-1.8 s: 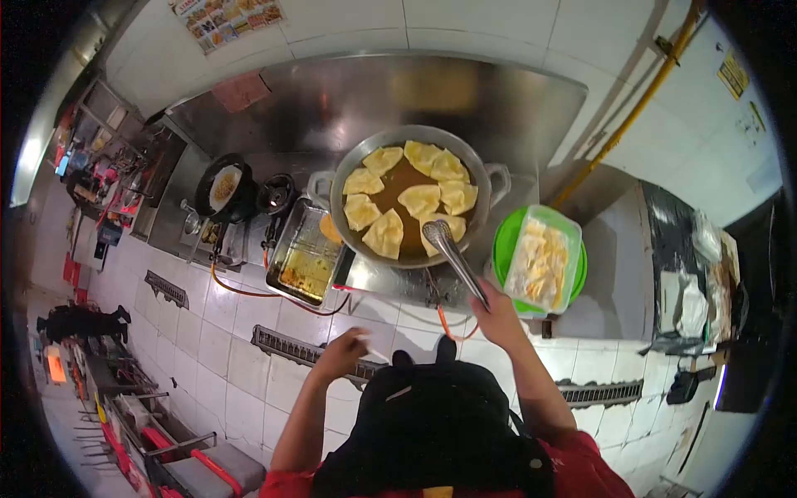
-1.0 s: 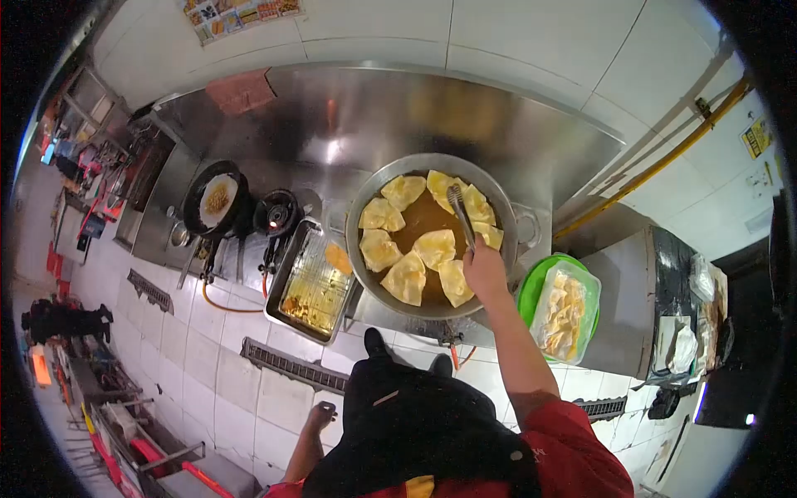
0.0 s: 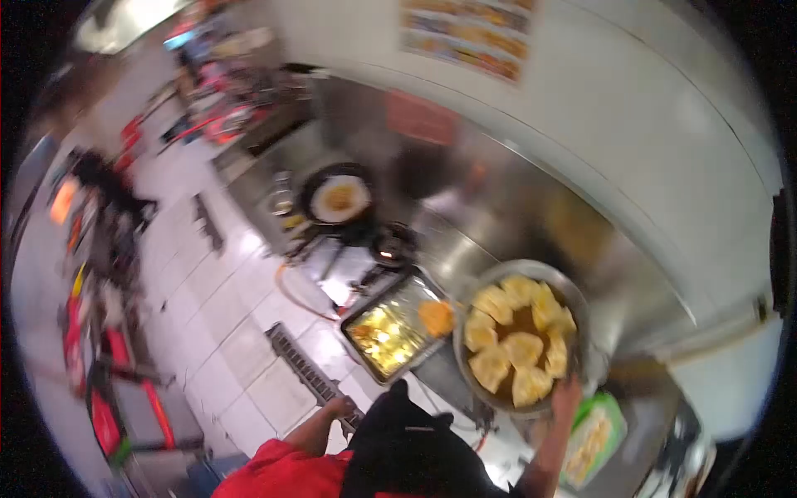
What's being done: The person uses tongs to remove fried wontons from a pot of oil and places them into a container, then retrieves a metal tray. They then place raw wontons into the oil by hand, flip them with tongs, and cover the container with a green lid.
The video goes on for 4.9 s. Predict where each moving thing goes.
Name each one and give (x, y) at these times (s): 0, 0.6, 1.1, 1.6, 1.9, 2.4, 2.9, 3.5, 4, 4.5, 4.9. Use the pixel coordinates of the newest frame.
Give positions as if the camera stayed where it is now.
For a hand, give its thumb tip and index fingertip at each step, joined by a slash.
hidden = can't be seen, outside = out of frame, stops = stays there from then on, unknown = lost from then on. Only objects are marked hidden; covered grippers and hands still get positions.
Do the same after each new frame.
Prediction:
metal tongs: (573, 355) (567, 384) (567, 382) (563, 395) (569, 388) (574, 394) (556, 404) (564, 404) (545, 406) (556, 408) (556, 410)
yellow wonton: (557, 356) (557, 356) (557, 356) (557, 356) (557, 356) (557, 356) (539, 372) (551, 369) (553, 372) stops
left hand: (358, 405)/(361, 401) (355, 427)/(355, 422) (354, 414)/(353, 414) (345, 408)/(346, 408) (356, 402)/(359, 402) (352, 401)/(352, 401) (352, 403)/(351, 402) (350, 409)/(350, 409) stops
right hand: (562, 378)/(572, 373) (559, 403)/(567, 396) (558, 409)/(566, 399) (556, 420)/(564, 413) (561, 413)/(571, 405) (569, 415)/(576, 409) (557, 435)/(557, 426) (562, 430)/(566, 420) (537, 442)/(553, 424) (549, 439)/(559, 425) (550, 440)/(560, 427)

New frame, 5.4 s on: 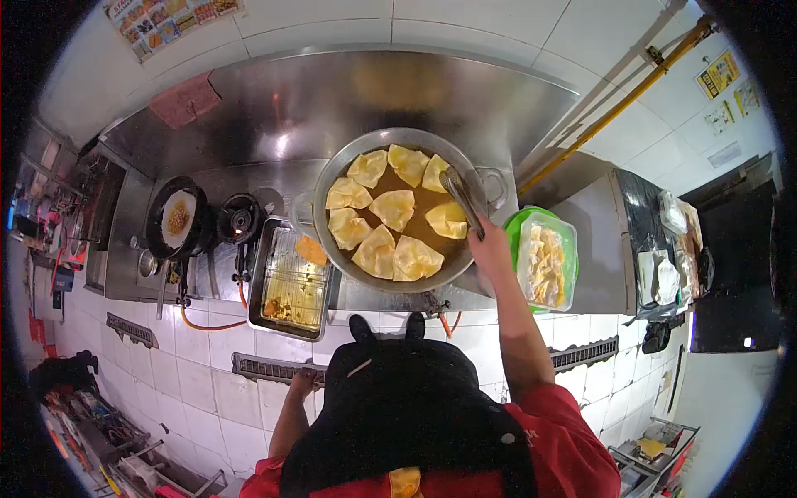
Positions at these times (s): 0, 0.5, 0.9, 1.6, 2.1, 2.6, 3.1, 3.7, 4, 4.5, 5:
metal tongs: (462, 203) (460, 196) (446, 267) (422, 244) (419, 190) (389, 182) (451, 199) (393, 187) (395, 184) (414, 184) (422, 184)
yellow wonton: (436, 176) (431, 175) (433, 178) (433, 178) (433, 178) (433, 178) (428, 184) (437, 195) stops
left hand: (315, 371)/(315, 375) (319, 377)/(319, 377) (322, 381)/(323, 378) (318, 368)/(319, 369) (321, 389)/(321, 389) (323, 391)/(324, 391) (327, 400)/(327, 400) (319, 379)/(320, 380) (324, 394)/(324, 393) stops
right hand: (474, 230)/(479, 215) (468, 219)/(474, 206) (468, 293)/(469, 271) (443, 279)/(444, 257) (433, 212)/(435, 197) (405, 198)/(407, 184) (460, 223)/(464, 212) (410, 205)/(408, 191) (411, 202)/(413, 191) (430, 203)/(431, 203) (437, 205)/(437, 204)

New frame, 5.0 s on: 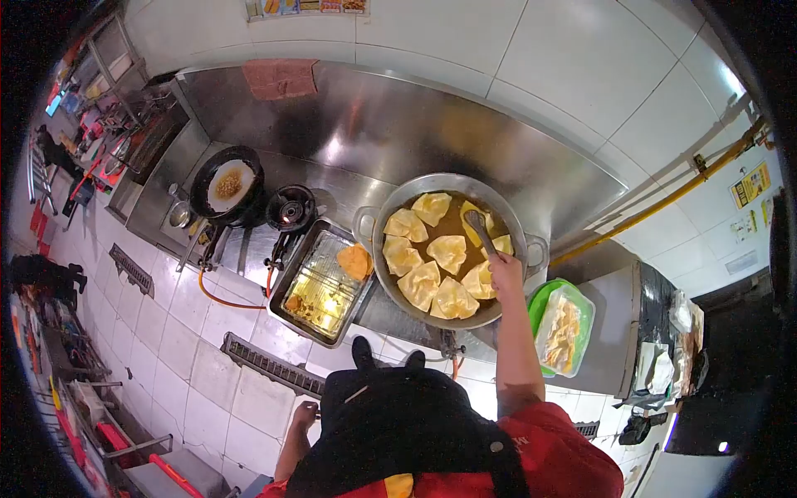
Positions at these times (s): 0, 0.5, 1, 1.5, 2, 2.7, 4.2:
metal tongs: (482, 234) (456, 222) (455, 223) (502, 252) (516, 272) (504, 249) (447, 233)
yellow wonton: (431, 208) (429, 206) (442, 201) (447, 212) stops
left hand: (316, 403)/(316, 404) (311, 396)/(310, 396) (316, 400)/(314, 400) (322, 395)/(321, 389) (319, 390)/(322, 386) (314, 394)/(316, 393) (321, 402)/(321, 403)
right hand: (490, 256)/(489, 255) (474, 239)/(477, 242) (464, 257)/(468, 243) (509, 275)/(515, 264) (519, 296)/(526, 286) (515, 272)/(512, 270) (466, 250)/(466, 246)

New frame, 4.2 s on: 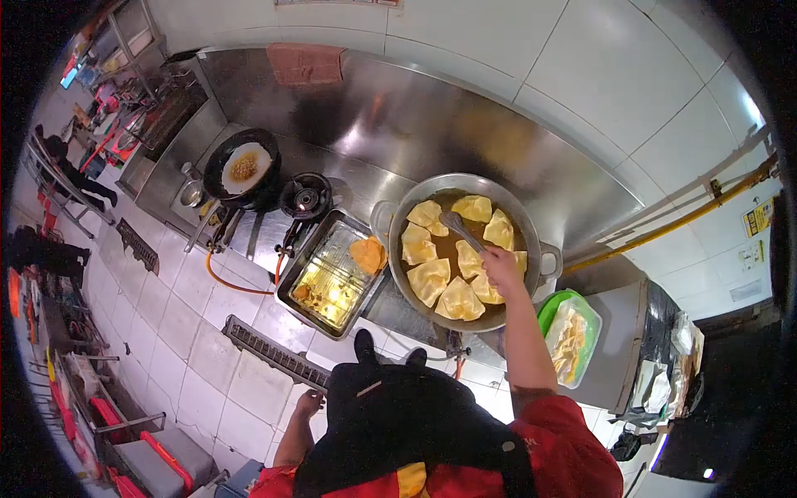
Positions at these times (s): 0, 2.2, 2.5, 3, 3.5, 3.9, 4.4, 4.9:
metal tongs: (464, 234) (463, 260) (461, 256) (472, 250) (482, 245) (452, 258) (469, 274) (460, 282)
yellow wonton: (427, 217) (458, 218) stops
yellow wonton: (417, 244) (417, 244) (417, 244) (417, 244) (417, 244) (427, 224) stops
right hand: (483, 253)/(482, 249) (494, 266)/(492, 267) (495, 268)/(490, 267) (497, 267)/(501, 256) (497, 267)/(503, 255) (469, 279)/(471, 265) (487, 297)/(489, 282) (476, 307)/(479, 291)

